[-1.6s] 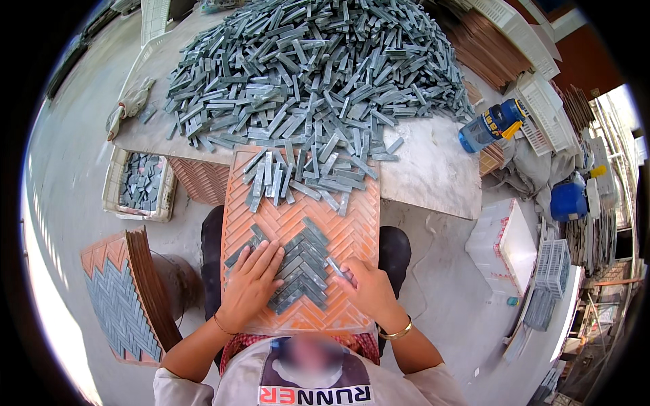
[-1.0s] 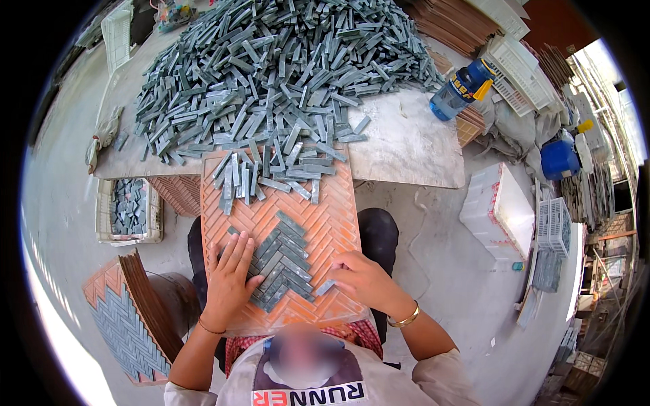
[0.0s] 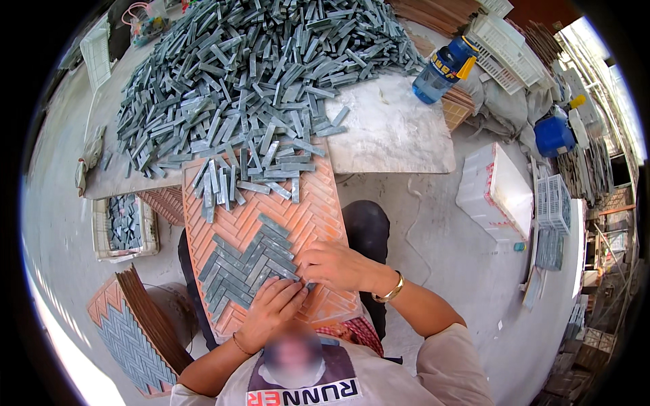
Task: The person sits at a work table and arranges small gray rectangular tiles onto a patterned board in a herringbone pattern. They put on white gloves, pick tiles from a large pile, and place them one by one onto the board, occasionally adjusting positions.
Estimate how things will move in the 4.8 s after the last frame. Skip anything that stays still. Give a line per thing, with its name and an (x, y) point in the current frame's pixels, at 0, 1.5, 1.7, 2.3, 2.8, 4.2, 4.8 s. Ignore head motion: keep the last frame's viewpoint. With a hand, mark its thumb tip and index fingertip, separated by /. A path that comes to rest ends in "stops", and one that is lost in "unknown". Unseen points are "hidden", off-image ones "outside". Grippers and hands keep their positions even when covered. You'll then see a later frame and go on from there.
gray rectangular tile: (296, 190) (299, 189) (308, 223) (314, 266) (311, 273) hidden hidden
gray rectangular tile: (280, 190) (281, 190) (281, 205) (284, 243) (307, 245) (312, 255) (311, 257)
left hand: (295, 313)/(304, 289) (273, 212)/(278, 204) (276, 197)/(284, 189) (278, 256)/(280, 240) (295, 265)/(296, 252) (300, 287)/(305, 269) (302, 287)/(307, 271)
right hand: (311, 280)/(306, 275) (299, 201)/(306, 186) (325, 222)/(321, 214) (323, 256)/(320, 251) (314, 255)/(318, 242) (322, 250)/(319, 243) (316, 232)/(314, 223)

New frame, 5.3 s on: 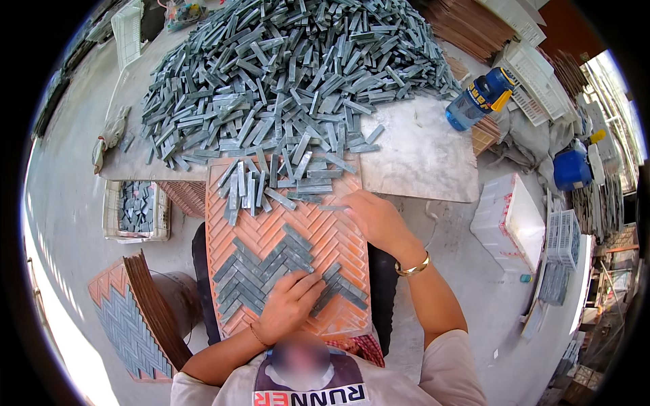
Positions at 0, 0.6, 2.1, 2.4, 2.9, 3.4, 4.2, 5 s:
gray rectangular tile: (333, 208) (326, 258) (331, 258) (331, 258) (331, 258) (331, 258) hidden hidden
gray rectangular tile: (315, 189) (315, 189) (343, 239) (332, 239) (330, 247) (330, 247) (330, 247) hidden
gray rectangular tile: hidden hidden (317, 181) (317, 181) (317, 181) (325, 191) (324, 242) (327, 238)
left hand: (313, 297)/(320, 283) (309, 294)/(315, 281) (334, 313)/(326, 272) (333, 313)/(319, 270) (339, 309)/(317, 258) (339, 312)/(323, 264) (334, 301)/(318, 254) (335, 299)/(322, 255)
right hand: (347, 217)/(344, 205) (340, 253)/(339, 248) (351, 218)/(347, 217) (343, 225)/(341, 222) (337, 223)/(336, 216) (333, 197)/(338, 189) (332, 238)/(329, 234) (321, 204)/(318, 191)

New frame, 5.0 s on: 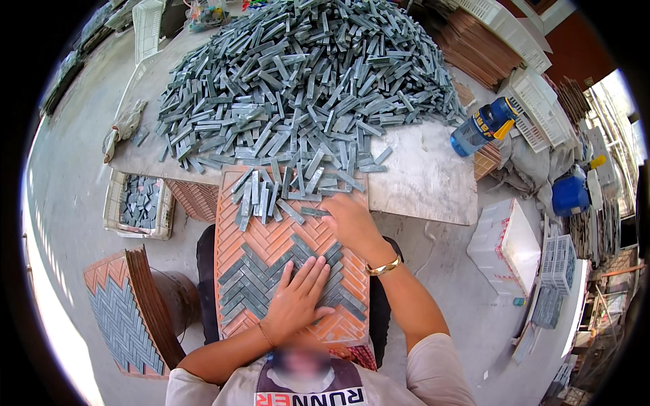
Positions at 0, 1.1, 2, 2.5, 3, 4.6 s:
dark gray rectangular tile: (315, 212) (354, 281) (351, 280) (350, 282) hidden hidden
gray rectangular tile: (350, 181) (350, 181) (350, 181) (350, 181) (348, 180) (329, 254)
left hand: (334, 310)/(324, 268) (331, 305)/(331, 264) (330, 323)/(333, 286) (334, 328)/(338, 291) (346, 335)/(358, 299) (234, 305)/(236, 285)
right hand: (326, 219)/(324, 206) (356, 287)/(358, 278) (356, 275)/(358, 267) (360, 294)/(361, 290) (356, 191)/(358, 179) (320, 281)/(319, 271)

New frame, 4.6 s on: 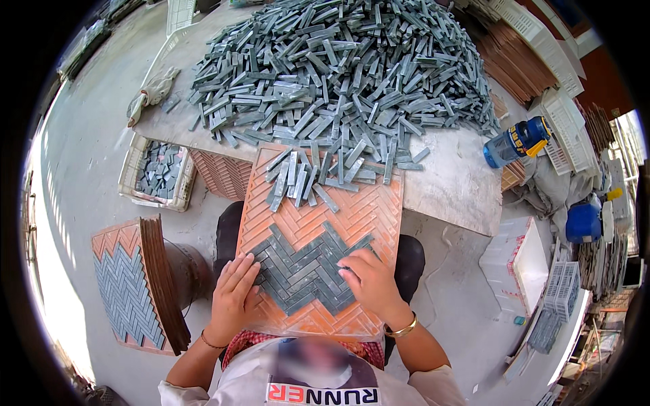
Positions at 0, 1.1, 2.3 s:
left hand: (251, 287)/(257, 266) (281, 309)/(287, 296) (297, 302)/(303, 292)
right hand: (345, 272)/(345, 261) (317, 274)/(322, 256) (379, 222)/(374, 217)

